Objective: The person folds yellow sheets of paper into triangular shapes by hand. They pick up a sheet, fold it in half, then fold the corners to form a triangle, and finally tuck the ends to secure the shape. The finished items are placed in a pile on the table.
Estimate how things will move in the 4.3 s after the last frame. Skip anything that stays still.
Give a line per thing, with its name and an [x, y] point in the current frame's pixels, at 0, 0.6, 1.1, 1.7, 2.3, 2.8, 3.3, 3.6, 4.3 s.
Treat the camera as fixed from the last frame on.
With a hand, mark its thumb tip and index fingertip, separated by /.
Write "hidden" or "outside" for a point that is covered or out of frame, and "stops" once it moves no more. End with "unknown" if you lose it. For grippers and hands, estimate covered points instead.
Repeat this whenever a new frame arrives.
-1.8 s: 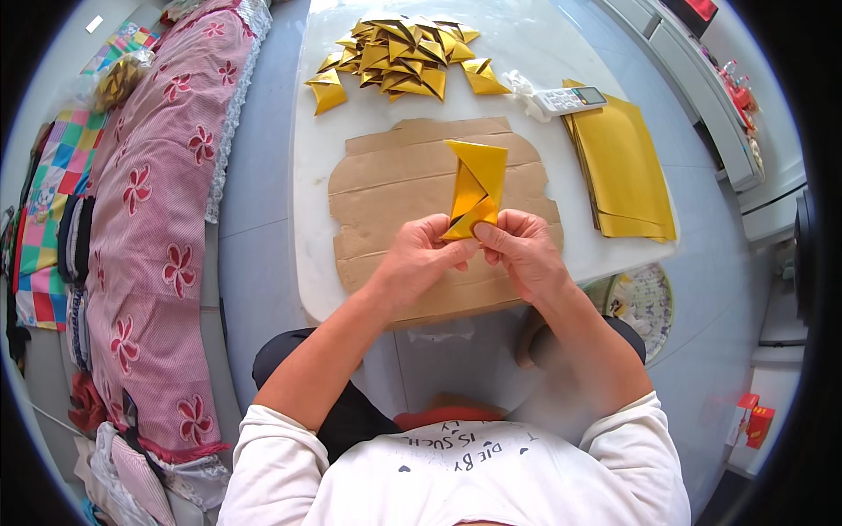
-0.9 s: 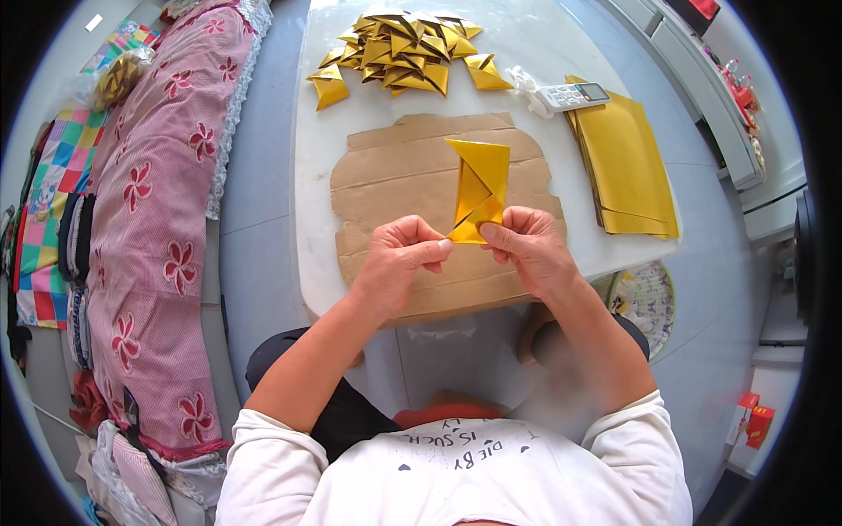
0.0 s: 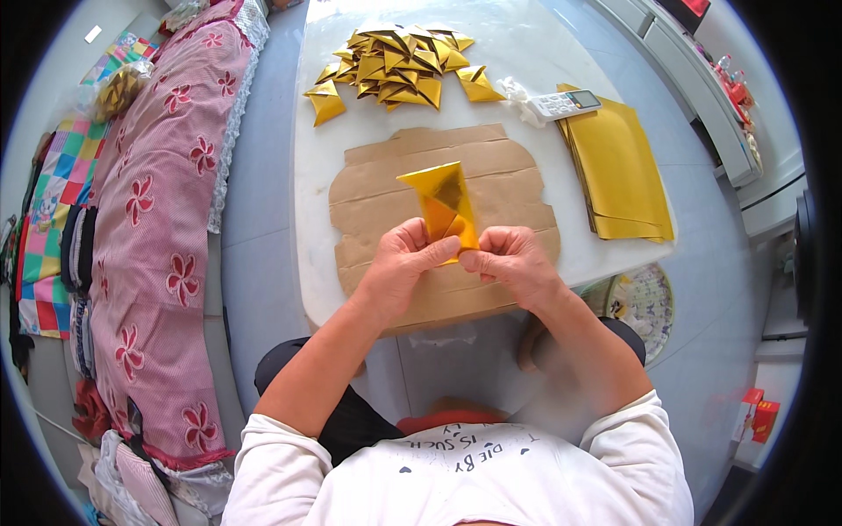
folded gold paper piece: [445, 208] [441, 234] [453, 253] [454, 263] [455, 279] [457, 288] [461, 296] [463, 300] [451, 255]
left hand: [451, 238]/[452, 231] [455, 249]/[455, 234] [464, 265]/[466, 246] [469, 268]/[468, 256] [477, 284]/[473, 278] [479, 293]/[475, 287] [478, 301]/[477, 291] [478, 306]/[481, 295] [457, 257]/[461, 250]
right hand: [463, 254]/[469, 261] [462, 246]/[460, 245] [472, 232]/[472, 236] [472, 236]/[472, 246] [467, 245]/[469, 254] [462, 246]/[465, 258] [462, 250]/[466, 258] [459, 249]/[468, 259] [492, 203]/[486, 220]

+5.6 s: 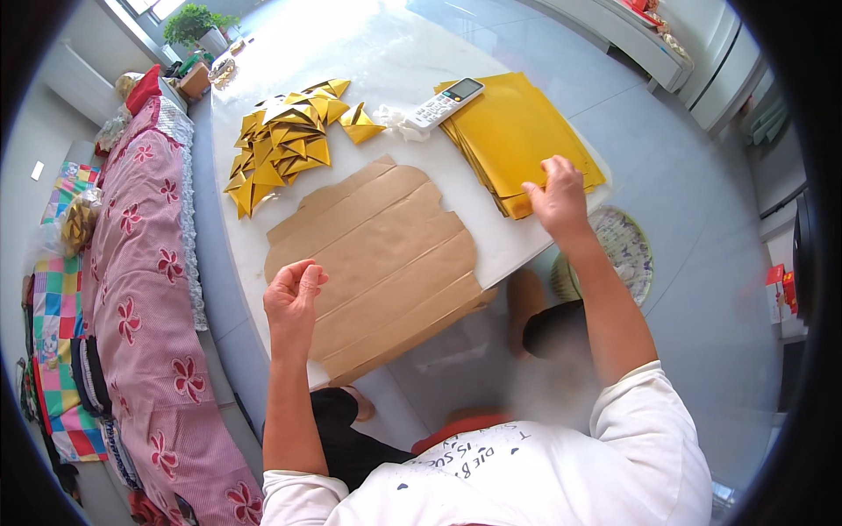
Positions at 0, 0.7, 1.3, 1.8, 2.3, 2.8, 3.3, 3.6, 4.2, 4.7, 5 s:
gold paper sheet with white back: [521, 139] [517, 135] [534, 122] [398, 230] [360, 253] [352, 266] [357, 251] [361, 267] [357, 271] [381, 283] [385, 286]
left hand: [313, 266]/[315, 262] [307, 273]/[308, 268] [310, 272]/[310, 268] [347, 293]/[336, 250] [319, 289]/[320, 285] [261, 295]/[234, 287] [381, 333]/[343, 285] [361, 319]/[363, 298] [352, 324]/[354, 319] [318, 317]/[317, 321] [326, 310]/[322, 310]
right hand: [526, 186]/[543, 168] [524, 174]/[526, 169] [527, 148]/[528, 139] [403, 318]/[413, 316] [424, 267]/[427, 243] [419, 256]/[422, 252] [421, 251]/[428, 252] [419, 257]/[433, 254] [450, 274]/[432, 264] [451, 255]/[447, 252] [451, 255]/[453, 233]

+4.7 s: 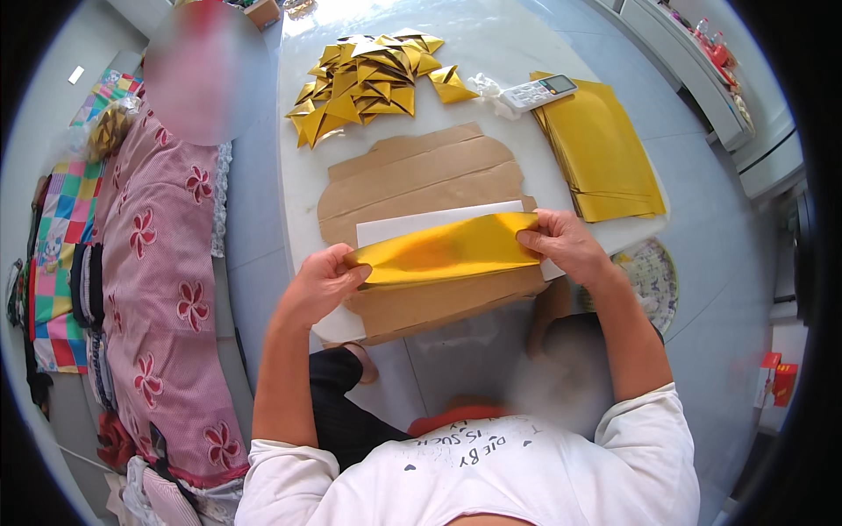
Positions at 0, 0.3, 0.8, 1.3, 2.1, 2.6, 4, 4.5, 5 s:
gold paper sheet with white back: [445, 247] [445, 252] [442, 267] stops
left hand: [367, 267]/[363, 271] [375, 262]/[369, 262] [367, 280]/[355, 259] [365, 286]/[338, 248] [362, 289]/[334, 248] stops
right hand: [520, 238]/[514, 234] [517, 238]/[521, 218] [517, 244]/[533, 209] [516, 236]/[533, 209] [517, 235]/[519, 233] [515, 239]/[514, 226] [519, 241]/[517, 234] [519, 242]/[517, 231] [524, 246]/[519, 239]

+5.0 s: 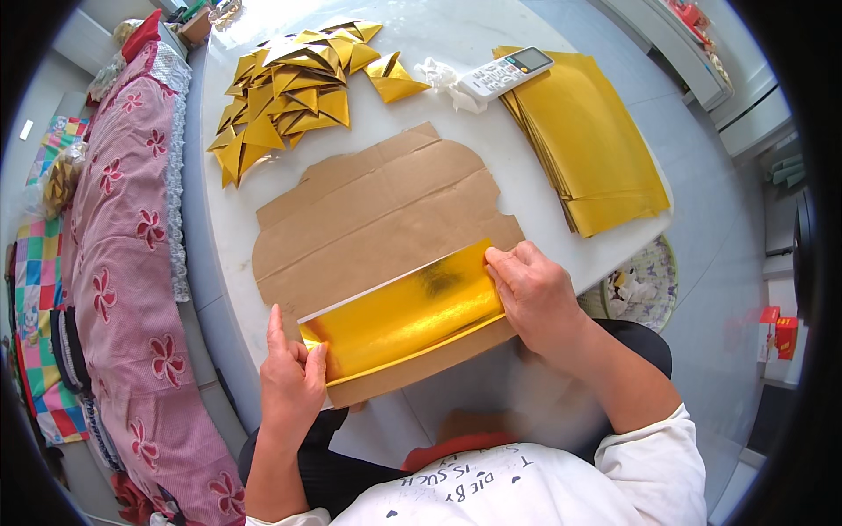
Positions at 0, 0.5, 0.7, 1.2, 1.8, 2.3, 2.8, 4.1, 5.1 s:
gold paper sheet with white back: [401, 314] [411, 308] [399, 310] [397, 306] [396, 310] [387, 310] [388, 309] [401, 307] [384, 288]
left hand: [318, 349]/[276, 307] [355, 321]/[333, 291] [456, 330]/[439, 285] [503, 342]/[482, 273] [504, 347]/[485, 292] [509, 366]/[501, 310] [516, 367]/[506, 309] [422, 401]/[371, 360] [394, 336]/[360, 303]
right hand: [507, 275]/[501, 268] [504, 275]/[505, 278] [496, 274]/[497, 272] [486, 282]/[487, 266] [477, 290]/[467, 256] [471, 288]/[461, 253] [475, 287]/[467, 261] [493, 292]/[475, 259] [469, 315]/[460, 267]

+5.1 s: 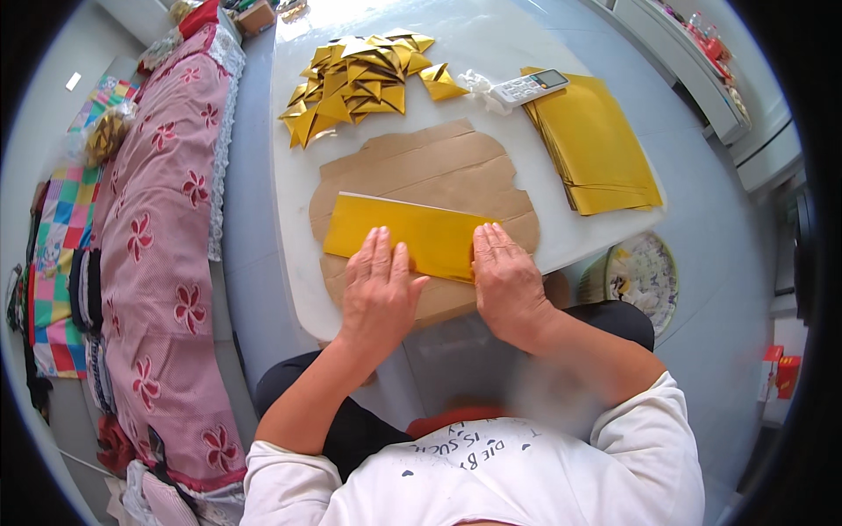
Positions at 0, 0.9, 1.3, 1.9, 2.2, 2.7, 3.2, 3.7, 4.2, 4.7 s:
gold paper sheet with white back: [418, 238] [404, 249] [403, 249] [402, 241] stops
left hand: [421, 279]/[397, 246] [430, 317]/[433, 269] [431, 310]/[429, 288] [421, 286]/[419, 283] [423, 275]/[414, 278] stops
right hand: [485, 272]/[481, 229] [468, 309]/[450, 290] [469, 307]/[456, 289] [480, 286]/[486, 277] [474, 286]/[482, 270] [447, 328]/[437, 297] [450, 319]/[435, 295] unknown

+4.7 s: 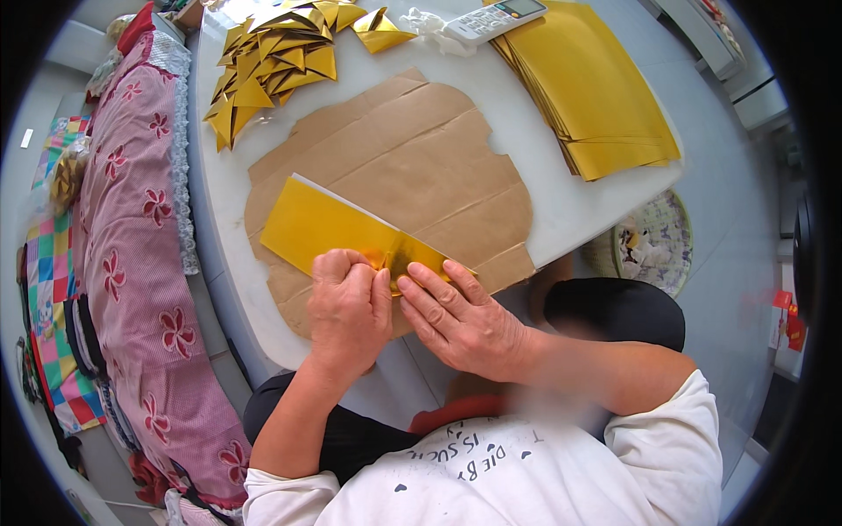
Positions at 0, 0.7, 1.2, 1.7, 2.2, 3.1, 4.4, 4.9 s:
left hand: [382, 275]/[373, 282] [384, 277]/[375, 279] [384, 270]/[377, 266] [391, 279]/[399, 236] [389, 269]/[399, 228] [426, 311]/[399, 267] [432, 335]/[389, 281] [428, 333]/[381, 282]
right hand: [432, 325]/[410, 301] [431, 322]/[408, 300] [427, 321]/[408, 295] [436, 313]/[420, 290] [469, 314]/[484, 268] [422, 328]/[415, 256] [426, 322]/[410, 264] [432, 312]/[407, 268]

